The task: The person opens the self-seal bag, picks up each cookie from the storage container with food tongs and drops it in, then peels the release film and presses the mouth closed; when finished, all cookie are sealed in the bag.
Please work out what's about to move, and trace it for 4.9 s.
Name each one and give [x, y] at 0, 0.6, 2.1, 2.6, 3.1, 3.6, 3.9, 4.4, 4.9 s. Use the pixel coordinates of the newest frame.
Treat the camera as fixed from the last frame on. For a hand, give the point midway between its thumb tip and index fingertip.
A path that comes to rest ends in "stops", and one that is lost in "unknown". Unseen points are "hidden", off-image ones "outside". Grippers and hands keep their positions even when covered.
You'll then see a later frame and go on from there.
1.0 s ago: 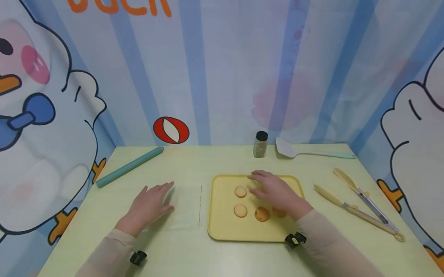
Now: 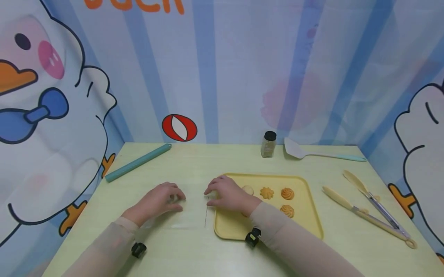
clear self-seal bag: [185, 209] [185, 210] [182, 201] stops
left hand: [187, 200] [187, 201] [182, 192] stops
right hand: [207, 195] [206, 198] [208, 196] [244, 190] [290, 196] [335, 194] [351, 196] [362, 202] [359, 203]

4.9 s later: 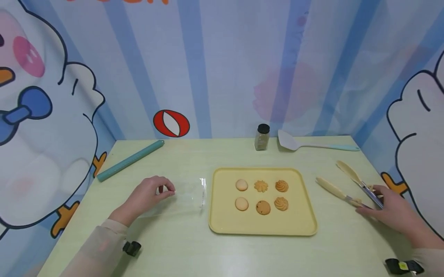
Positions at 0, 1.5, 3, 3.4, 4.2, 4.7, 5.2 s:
yellow food tongs: [359, 195] [295, 194] [253, 198] [232, 197] [205, 194] [216, 195] [247, 197]
plain round cookie: [241, 204] [241, 204] [219, 198] [199, 201] [173, 198] [170, 203] [170, 203]
right hand: [353, 193] [294, 192] [255, 195] [234, 192] [209, 188] [220, 190] [250, 193]

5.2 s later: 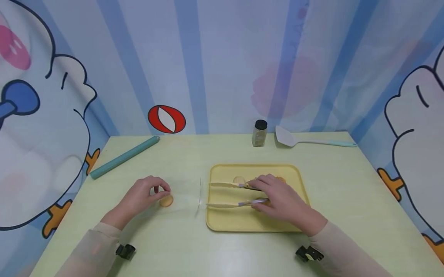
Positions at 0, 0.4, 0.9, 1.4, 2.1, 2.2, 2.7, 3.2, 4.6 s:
yellow food tongs: [245, 195] [276, 196] [297, 203] [305, 206] [297, 202] [297, 201] [292, 198] [276, 193] [208, 190]
chocolate chip cookie: [260, 205] [260, 205] [260, 205] [260, 205] [261, 201] [261, 201] [257, 199] [241, 194] [176, 197]
right hand: [247, 191] [276, 192] [297, 199] [303, 202] [295, 197] [295, 197] [291, 193] [276, 187] [211, 186]

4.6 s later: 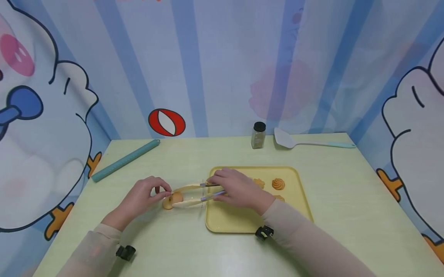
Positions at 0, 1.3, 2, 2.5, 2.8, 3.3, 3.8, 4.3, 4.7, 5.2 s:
yellow food tongs: [207, 192] [235, 192] [287, 191] [311, 199] [313, 202] [314, 202] [307, 200] [283, 190] [255, 186] [228, 189]
chocolate chip cookie: [176, 199] [163, 204] stops
swirl butter cookie: [280, 199] [280, 199] [280, 199] [280, 199] [280, 199] [278, 201] [270, 198] [249, 190] [221, 187] [195, 194]
right hand: [211, 187] [238, 187] [287, 188] [308, 196] [310, 198] [311, 198] [305, 195] [284, 186] [258, 182] [231, 184]

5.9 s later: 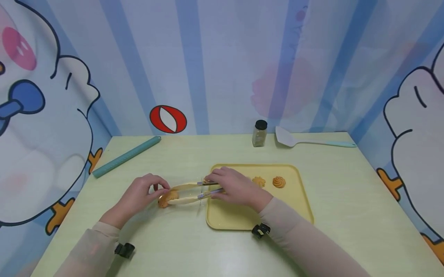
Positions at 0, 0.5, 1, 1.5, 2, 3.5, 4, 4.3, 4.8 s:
yellow food tongs: [204, 190] [197, 192] [209, 191] [237, 188] [258, 183] [268, 179] [256, 182] [240, 186] [218, 189]
swirl butter cookie: [171, 195] [165, 199] stops
plain round cookie: [239, 182] [239, 182] [239, 182] [239, 182] [239, 182] [238, 181] [225, 184] [208, 190] [189, 197]
right hand: [208, 185] [201, 186] [215, 185] [240, 183] [259, 180] [268, 176] [256, 179] [242, 181] [222, 185]

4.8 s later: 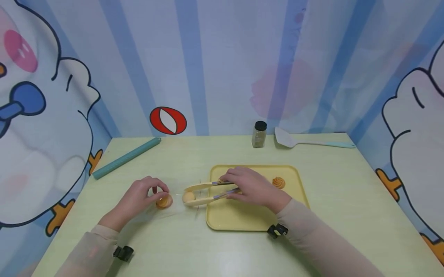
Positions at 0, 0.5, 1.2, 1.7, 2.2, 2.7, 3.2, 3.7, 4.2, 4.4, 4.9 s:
yellow food tongs: [219, 190] [207, 193] [213, 193] [247, 188] [273, 186] [281, 184] [287, 185] [284, 186] [267, 188] [258, 188] [234, 192]
plain round cookie: [189, 198] [177, 201] stops
flower-shaped cookie: [259, 183] [259, 183] [259, 183] [259, 183] [259, 183] [259, 183] [259, 183] [255, 183] [237, 188] [228, 189] [204, 196]
right hand: [223, 185] [211, 187] [217, 188] [249, 185] [274, 182] [281, 181] [286, 181] [283, 182] [268, 185] [259, 185] [236, 187]

